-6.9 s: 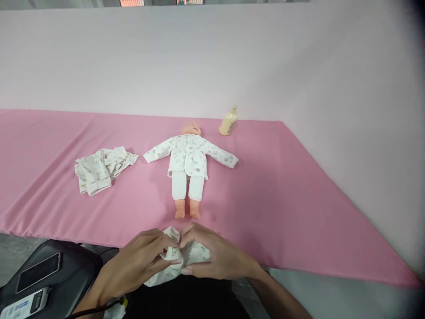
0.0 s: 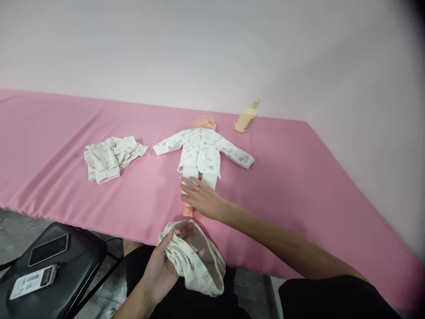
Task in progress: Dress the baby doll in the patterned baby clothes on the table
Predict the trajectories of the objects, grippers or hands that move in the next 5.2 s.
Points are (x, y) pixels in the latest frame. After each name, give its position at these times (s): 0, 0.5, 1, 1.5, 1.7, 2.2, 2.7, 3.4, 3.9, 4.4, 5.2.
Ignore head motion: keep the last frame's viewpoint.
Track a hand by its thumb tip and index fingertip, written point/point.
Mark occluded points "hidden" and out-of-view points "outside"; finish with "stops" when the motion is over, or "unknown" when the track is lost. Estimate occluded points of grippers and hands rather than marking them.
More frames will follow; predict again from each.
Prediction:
white patterned baby pants: (194, 257) (196, 237) (199, 236) (198, 231) (199, 230) (198, 230) (197, 228) (198, 227) (198, 218) (198, 220) (194, 211)
left hand: (174, 231)/(179, 233) (177, 201)/(182, 200) (182, 199)/(186, 190) (181, 200)/(187, 190) (184, 202)/(189, 190) (185, 204)/(188, 198) (184, 203)/(187, 193) (186, 203)/(189, 195) (186, 213)/(184, 202) (188, 211)/(190, 194) (177, 208)/(179, 208)
right hand: (193, 201)/(187, 200) (194, 197)/(186, 196) (197, 212)/(202, 211) (201, 216)/(190, 211) (202, 207)/(202, 205) (189, 213)/(180, 193) (190, 198)/(194, 201) (195, 201)/(202, 202) (204, 183)/(199, 173) (191, 195)/(195, 189) (196, 173)/(198, 174)

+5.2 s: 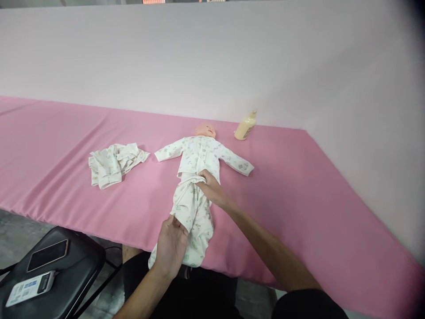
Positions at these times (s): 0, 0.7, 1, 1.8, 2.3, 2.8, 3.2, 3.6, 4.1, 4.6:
white patterned baby pants: (193, 217) (193, 222) (192, 224) (193, 215) (191, 214) (194, 219) (192, 228) (192, 233) (188, 232) (190, 226)
left hand: (176, 214)/(178, 214) (184, 215)/(181, 204) (184, 215)/(183, 214) (185, 210)/(184, 216) (192, 238)/(182, 216) (192, 244)/(190, 250) (187, 248)/(189, 252) (179, 228)/(175, 237) (189, 217)/(189, 223) (165, 266)/(169, 273)
right hand: (195, 180)/(198, 181) (196, 207)/(192, 192) unknown

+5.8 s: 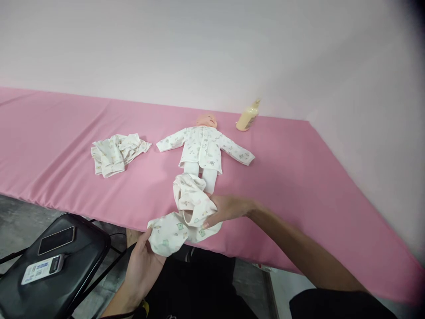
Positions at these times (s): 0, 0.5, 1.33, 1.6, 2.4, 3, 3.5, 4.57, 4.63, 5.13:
left hand: (153, 227)/(159, 220) (173, 235)/(177, 225) (189, 241)/(190, 233) (193, 242)/(196, 233) (187, 240)/(193, 226) (183, 232)/(189, 216) (177, 220)/(183, 206) (196, 219)/(199, 213) (195, 217)/(199, 213) (192, 213)/(198, 209)
right hand: (208, 231)/(190, 209) (198, 204)/(191, 203) (194, 228)/(183, 213) (191, 216)/(185, 203) (193, 209)/(185, 202) (195, 222)/(189, 213) (186, 235)/(180, 220) (203, 246)/(194, 230) (208, 230)/(200, 222) (203, 190)/(207, 183)

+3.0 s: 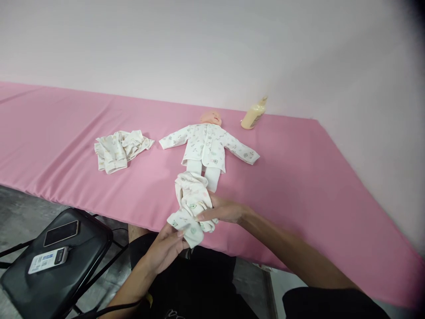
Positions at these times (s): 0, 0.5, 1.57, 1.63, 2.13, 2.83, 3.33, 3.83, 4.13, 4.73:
white patterned baby pants: (193, 206) (188, 204) (192, 206) (192, 206) (194, 205) (200, 205) (201, 197) (202, 194) (205, 192) (205, 192)
left hand: (185, 230)/(190, 214) (179, 217)/(185, 204) (198, 217)/(201, 211) (197, 216)/(201, 212) (194, 211)/(200, 208) (203, 205)/(205, 196) (208, 197)/(207, 188) (211, 197)/(210, 186) (211, 196)/(207, 183) (212, 196)/(207, 181)
right hand: (197, 221)/(191, 211) (188, 233)/(182, 218) (204, 245)/(195, 229) (210, 229)/(202, 220) (205, 188)/(210, 181) (205, 190)/(207, 184) (210, 189)/(210, 188) (220, 215)/(218, 207) (224, 197)/(226, 196) (219, 206)/(214, 197)

